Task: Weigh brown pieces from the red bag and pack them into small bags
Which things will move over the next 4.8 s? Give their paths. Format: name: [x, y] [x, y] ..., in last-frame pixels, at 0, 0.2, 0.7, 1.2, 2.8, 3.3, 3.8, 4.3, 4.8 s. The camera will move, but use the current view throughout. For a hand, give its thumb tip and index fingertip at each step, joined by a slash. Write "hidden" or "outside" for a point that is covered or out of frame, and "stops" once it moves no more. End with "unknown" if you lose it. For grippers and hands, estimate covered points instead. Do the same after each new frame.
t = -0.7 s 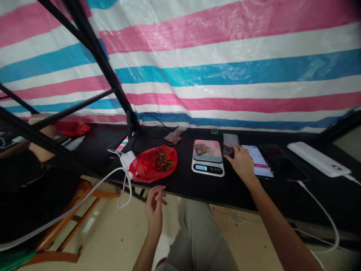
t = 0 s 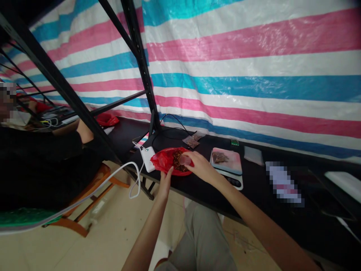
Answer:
small clear plastic cup: [185, 160] [180, 157] [183, 158] [184, 158] [250, 161] [248, 162] [251, 159] [248, 146] [239, 144]
small clear bag of brown pieces: [221, 157] [221, 157] [221, 157] [221, 157] [221, 157] [221, 157] [229, 157] stops
red plastic bag of brown pieces: [172, 161] [173, 160] [175, 155] stops
left hand: [172, 165]/[169, 160] [175, 159]/[174, 155] [174, 155]/[173, 150] [173, 151]/[174, 147] unknown
right hand: [186, 163]/[182, 155] [184, 161]/[181, 157] [188, 157]/[186, 157] [188, 160]/[185, 157] [244, 161]/[249, 154] [242, 163]/[245, 155] [246, 161]/[248, 154] [247, 150]/[243, 140] [246, 145]/[231, 143]

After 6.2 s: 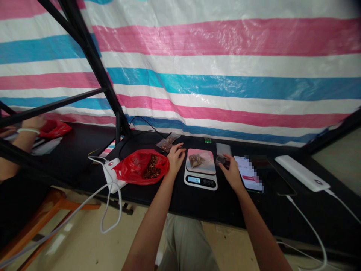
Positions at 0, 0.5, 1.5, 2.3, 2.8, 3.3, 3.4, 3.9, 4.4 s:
small clear plastic cup: [222, 160] [220, 161] [201, 152] [152, 169] [153, 163] [195, 153] [209, 151] [219, 154] [211, 150]
small clear bag of brown pieces: [196, 160] [196, 160] [196, 160] [196, 160] [196, 160] [196, 160] [196, 160] [204, 159] [203, 160]
left hand: [183, 152]/[186, 151] [184, 151]/[186, 151] [140, 193]/[130, 186] [138, 178]/[145, 174] [138, 180]/[145, 174] [156, 190]/[162, 182] [179, 172]/[178, 159] [209, 163]/[208, 151] [207, 160]/[205, 148]
right hand: [220, 162]/[223, 155] [229, 159]/[225, 156] [197, 157]/[201, 146] [156, 170]/[148, 170] [154, 168]/[150, 161] [195, 158]/[193, 147] [208, 157]/[206, 147] [217, 158]/[214, 149] [214, 154]/[208, 147]

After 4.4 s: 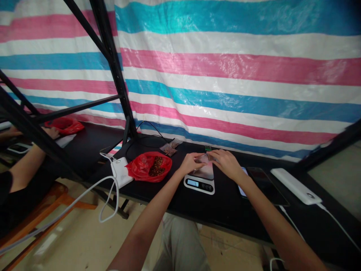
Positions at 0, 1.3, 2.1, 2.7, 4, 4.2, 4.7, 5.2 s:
small clear plastic cup: [210, 156] [221, 169] stops
small clear bag of brown pieces: [202, 165] [197, 166] [197, 166] [197, 166] [190, 161] [189, 162] stops
left hand: [206, 165]/[205, 154] [182, 155]/[183, 156] [185, 160]/[187, 161] [183, 159]/[183, 157] stops
right hand: [212, 160]/[207, 153] [218, 170]/[221, 165] [219, 172]/[222, 164] [215, 169]/[215, 165] [195, 156]/[195, 153] [195, 157]/[195, 154] [194, 158]/[197, 156] [195, 158]/[199, 156]

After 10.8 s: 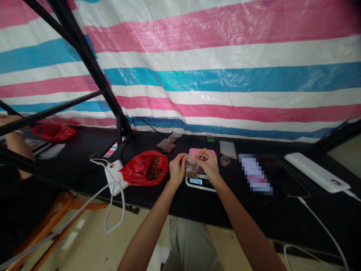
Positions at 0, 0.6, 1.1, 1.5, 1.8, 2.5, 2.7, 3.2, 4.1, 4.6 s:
small clear bag of brown pieces: [192, 167] [194, 167] [195, 166] [194, 166] [197, 167] [196, 168] [196, 168] [194, 167] [189, 163] [171, 142]
left hand: [186, 156]/[188, 157] [189, 158]/[189, 157] [189, 158]/[190, 158] [188, 157]/[187, 157] [191, 158]/[191, 157] [191, 158]/[191, 159] [191, 159]/[191, 159] [188, 156]/[188, 157] [179, 152]/[183, 155] [168, 141]/[165, 137]
right hand: [192, 158]/[200, 157] [193, 157]/[198, 153] [194, 156]/[203, 154] [193, 155]/[198, 153] [194, 156]/[200, 154] [193, 157]/[195, 150] [194, 157]/[197, 153] [196, 154]/[201, 145] [199, 152]/[203, 147] [223, 147]/[228, 144]

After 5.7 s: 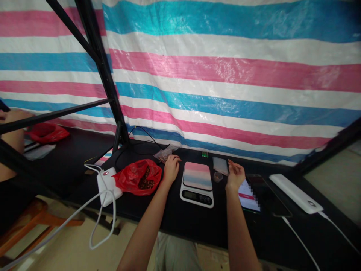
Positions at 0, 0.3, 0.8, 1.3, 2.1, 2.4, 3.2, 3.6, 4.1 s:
empty small clear bag: [220, 165] [220, 165] [219, 165] [219, 165] [215, 160] [181, 160] [186, 160] [185, 164] [193, 172]
left hand: [177, 162]/[182, 162] [178, 163]/[182, 162] [178, 163]/[183, 163] [178, 163]/[183, 164] [182, 163]/[183, 164] [192, 171]/[190, 173] [189, 170]/[187, 174] [189, 169]/[189, 172] [192, 180]/[197, 171]
right hand: [230, 165]/[234, 165] [227, 167]/[228, 164] [225, 168]/[224, 163] [225, 167]/[226, 163] [219, 162]/[218, 160] [193, 170]/[191, 169] [197, 167]/[195, 167] [195, 168]/[192, 165] [196, 168]/[190, 166]

